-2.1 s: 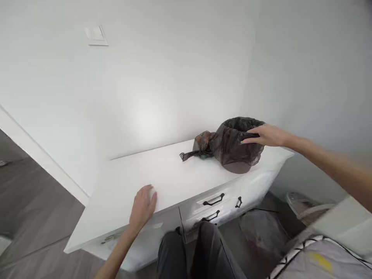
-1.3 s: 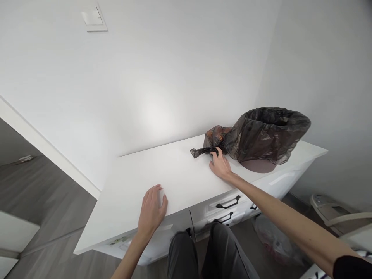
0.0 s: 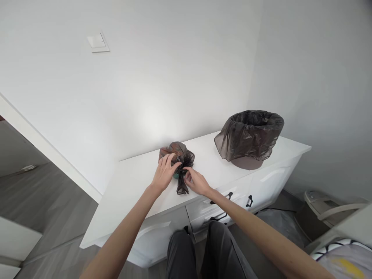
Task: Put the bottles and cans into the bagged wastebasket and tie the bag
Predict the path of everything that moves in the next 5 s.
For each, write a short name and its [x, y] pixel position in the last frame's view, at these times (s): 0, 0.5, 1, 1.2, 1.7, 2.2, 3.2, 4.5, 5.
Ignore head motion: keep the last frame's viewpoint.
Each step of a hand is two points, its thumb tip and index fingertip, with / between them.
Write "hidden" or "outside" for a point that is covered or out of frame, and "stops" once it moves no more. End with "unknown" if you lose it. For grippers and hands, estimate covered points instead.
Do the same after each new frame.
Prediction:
loose black plastic bag: [178, 160] [179, 159] [175, 158] [175, 158] [177, 158] [172, 161] [170, 168] [169, 176] [169, 176]
clear bottle with teal cap: hidden hidden hidden hidden hidden hidden [170, 177] hidden [114, 170]
left hand: [171, 168]/[181, 164] [180, 162]/[183, 165] [158, 146]/[158, 147] [158, 152]/[156, 147] [164, 168]/[173, 160] [149, 146]/[152, 144] [170, 186]/[170, 183] unknown
right hand: [187, 179]/[184, 170] [186, 178]/[186, 176] [188, 179]/[189, 179] [187, 179]/[188, 176] [186, 182]/[185, 180] [190, 182]/[187, 183] [186, 174]/[185, 174] [197, 173]/[197, 173] [197, 172]/[196, 172]

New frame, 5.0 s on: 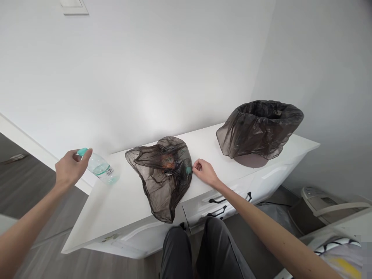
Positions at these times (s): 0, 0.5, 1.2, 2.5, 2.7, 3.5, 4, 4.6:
loose black plastic bag: [164, 174] [164, 174] [169, 168] [166, 179] [166, 178] [168, 175] [173, 167] [171, 170]
clear bottle with teal cap: [185, 165] [185, 165] [187, 164] [72, 198] [70, 190] [86, 176] stops
orange soda can: hidden hidden hidden hidden hidden hidden [169, 155] [154, 167]
left hand: [92, 151]/[85, 157] [133, 176]/[129, 176] [174, 170]/[185, 163] [48, 192]/[46, 195] [54, 178]/[49, 187] [155, 203]/[163, 191] [175, 161]/[170, 147] [156, 172]/[152, 157]

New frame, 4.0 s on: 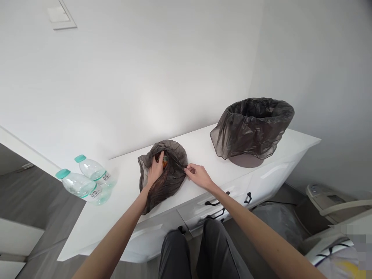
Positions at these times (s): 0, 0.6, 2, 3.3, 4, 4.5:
loose black plastic bag: [166, 172] [163, 175] [159, 177] [164, 173] [165, 188] [170, 186]
orange soda can: [164, 160] [147, 173] [81, 211] stops
orange soda can: hidden hidden hidden hidden [143, 189] [152, 184]
left hand: [169, 166]/[163, 151] [146, 179]/[142, 164] [115, 211]/[122, 200] unknown

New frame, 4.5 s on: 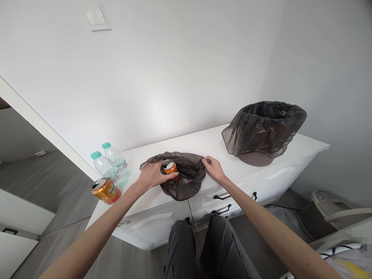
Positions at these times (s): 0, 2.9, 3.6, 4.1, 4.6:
loose black plastic bag: [183, 174] [178, 181] [172, 190] [174, 201] [181, 202]
orange soda can: [170, 170] [95, 206] stops
left hand: [177, 173]/[166, 165] [125, 205]/[116, 191] [136, 162]/[139, 158] [110, 187]/[114, 185] [134, 196]/[138, 194]
right hand: [203, 160]/[203, 165] [200, 161]/[203, 167] [199, 177]/[199, 164] [221, 182]/[211, 174] [207, 190]/[197, 181]

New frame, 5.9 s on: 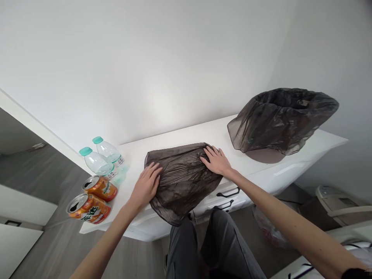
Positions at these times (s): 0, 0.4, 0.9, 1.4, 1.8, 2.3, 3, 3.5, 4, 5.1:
loose black plastic bag: [181, 178] [184, 180] [182, 179] [175, 169] [182, 161] [184, 168] [174, 182] [179, 179] [183, 174] [194, 146]
left hand: [160, 178]/[163, 167] [164, 210]/[178, 191] [149, 192]/[156, 189] [186, 170]/[182, 155] [184, 163]/[182, 153] [194, 178]/[196, 169] [183, 208]/[179, 182] [167, 178]/[168, 178] [181, 178]/[183, 167] [160, 182]/[158, 173]
right hand: [201, 157]/[205, 148] [205, 162]/[209, 152] [224, 191]/[215, 175] [212, 158]/[212, 158] [215, 164]/[219, 161] [200, 172]/[198, 175] [176, 155]/[171, 166] [191, 178]/[195, 181] [184, 176]/[175, 165] [190, 158]/[191, 152]

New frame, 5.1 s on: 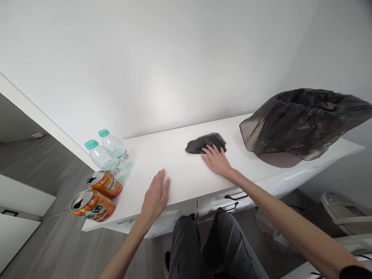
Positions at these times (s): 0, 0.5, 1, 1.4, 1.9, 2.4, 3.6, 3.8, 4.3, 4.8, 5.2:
wastebasket lined with a black bag: [298, 127] [298, 127] [298, 127] [288, 128] [252, 129] stops
loose black plastic bag: [206, 144] [219, 131] [229, 136] stops
right hand: [199, 156]/[199, 151] [211, 142]/[211, 138] [249, 134]/[242, 117] [290, 112]/[290, 113] [264, 124]/[261, 108] [216, 169]/[214, 172] [218, 171]/[217, 173] [218, 171]/[218, 174] [223, 179]/[222, 179] [305, 154]/[292, 156] [302, 126]/[278, 129]

